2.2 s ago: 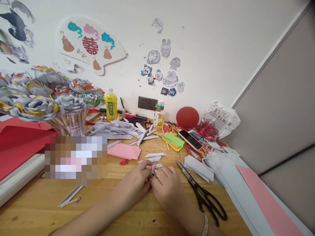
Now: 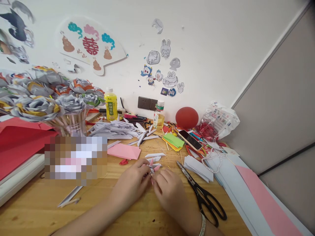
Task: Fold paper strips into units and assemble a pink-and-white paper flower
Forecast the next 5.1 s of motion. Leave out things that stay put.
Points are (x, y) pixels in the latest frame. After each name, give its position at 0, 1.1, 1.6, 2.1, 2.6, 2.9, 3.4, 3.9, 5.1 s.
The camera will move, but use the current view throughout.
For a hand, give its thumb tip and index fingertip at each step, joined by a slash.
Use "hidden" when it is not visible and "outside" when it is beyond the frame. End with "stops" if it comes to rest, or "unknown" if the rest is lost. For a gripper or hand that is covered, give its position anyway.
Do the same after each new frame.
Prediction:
left hand: (150, 174)/(155, 177) (149, 166)/(148, 181) (148, 168)/(150, 178) (147, 171)/(151, 179) (147, 169)/(152, 177) (148, 169)/(149, 180) (148, 169)/(148, 180) (147, 171)/(146, 183) (149, 173)/(152, 172)
right hand: (156, 178)/(155, 185) (157, 179)/(150, 176) (156, 180)/(148, 179) (155, 182)/(148, 181) (155, 181)/(148, 178) (155, 182)/(147, 179) (155, 181)/(147, 181) (154, 182)/(147, 182) (156, 181)/(150, 187)

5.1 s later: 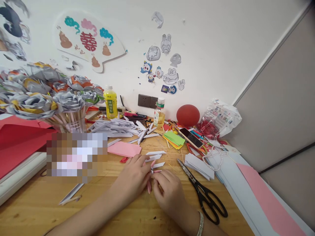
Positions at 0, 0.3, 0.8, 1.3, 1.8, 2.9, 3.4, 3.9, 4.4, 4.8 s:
pink-and-white paper flower: (151, 172) (151, 172) (151, 173) (150, 174) (150, 174) (151, 175) (149, 179) (150, 176) (149, 177) (151, 173)
left hand: (150, 171)/(153, 170) (151, 169)/(151, 171) (151, 169)/(152, 170) (149, 168)/(148, 176) (149, 172)/(151, 171) (150, 170)/(153, 177) stops
right hand: (157, 179)/(151, 185) (156, 180)/(151, 185) (155, 181)/(150, 184) (154, 181)/(149, 185) (154, 181)/(149, 188) (157, 181)/(149, 179) (156, 181)/(148, 179) (157, 182)/(148, 182) (158, 174)/(155, 169) (156, 175)/(154, 170)

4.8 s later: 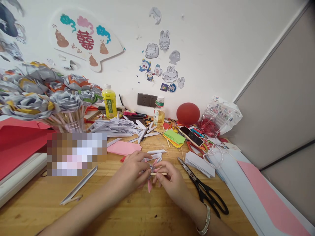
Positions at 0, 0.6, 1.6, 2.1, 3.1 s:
short wooden stick: (159, 174) (158, 174) (154, 176) (153, 177) (151, 177)
left hand: (149, 168)/(152, 175) (152, 171)/(152, 180) (152, 179)/(148, 182) (147, 177)/(147, 183) (146, 175)/(144, 179)
right hand: (156, 174)/(154, 168) (155, 177)/(152, 174) (155, 177)/(150, 179) stops

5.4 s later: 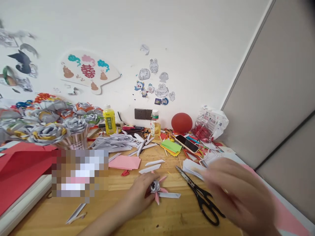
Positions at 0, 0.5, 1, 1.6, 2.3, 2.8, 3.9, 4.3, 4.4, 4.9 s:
pink-and-white paper flower: (155, 187) (155, 184) (153, 185) (154, 186) (154, 185) (155, 185) (154, 176) stops
short wooden stick: (199, 170) (166, 175) (160, 183) (158, 183) (157, 182) hidden (153, 179) (151, 184) (151, 185) (150, 191)
left hand: (157, 193)/(163, 177) (161, 192)/(163, 175) (159, 192)/(158, 170) (155, 187)/(159, 186) (157, 183)/(159, 186) (156, 182)/(157, 184) (152, 171)/(154, 181) (152, 175)/(153, 184) (153, 176)/(152, 186) (155, 177)/(154, 183)
right hand: (197, 175)/(190, 169) (168, 175)/(164, 177) (163, 181)/(159, 184) (160, 184)/(156, 185) (160, 183)/(156, 186) (159, 181)/(158, 186) (154, 191)/(149, 185) (152, 192)/(149, 192) (153, 192)/(150, 192) (146, 199)/(149, 196)

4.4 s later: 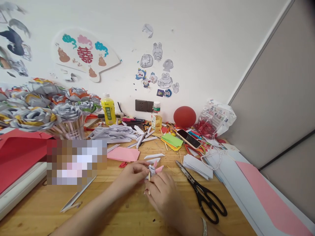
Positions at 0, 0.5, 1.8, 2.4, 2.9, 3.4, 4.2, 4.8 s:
pink-and-white paper flower: (152, 171) (154, 171) (150, 181) (154, 183) (154, 182) stops
short wooden stick: (149, 179) (147, 185) (155, 183) (164, 169) (164, 169) (164, 168) (140, 218) (141, 220)
left hand: (151, 170)/(150, 180) (152, 172)/(151, 178) (146, 178)/(148, 181) (149, 179)/(153, 182) (151, 180)/(154, 181) (151, 180)/(156, 183) (152, 177)/(154, 184) unknown
right hand: (150, 186)/(147, 186) (142, 193)/(146, 190) (150, 198)/(152, 185) (159, 180)/(160, 172) (160, 180)/(161, 172) (161, 178)/(161, 173) (139, 230)/(145, 225) (140, 227)/(146, 219)

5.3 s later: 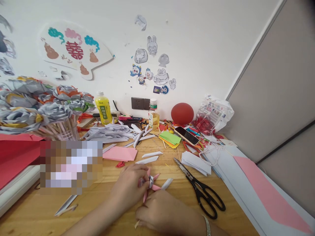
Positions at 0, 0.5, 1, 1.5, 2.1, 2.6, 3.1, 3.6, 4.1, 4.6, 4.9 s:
pink-and-white paper flower: (150, 182) (150, 182) (149, 182) (150, 182) (149, 182) (146, 178) (151, 174) (153, 175) (152, 177) (151, 178) (150, 184)
short wooden stick: (139, 220) (158, 175) hidden hidden hidden hidden hidden hidden hidden hidden hidden
right hand: (138, 228)/(145, 218) (160, 174)/(160, 177) (157, 176)/(157, 181) (159, 178)/(158, 182) (159, 174)/(161, 178) (165, 169)/(162, 169) (158, 168)/(156, 165) (159, 167)/(157, 168) (155, 172)/(153, 172) (154, 173)/(153, 176) (153, 177)/(156, 181)

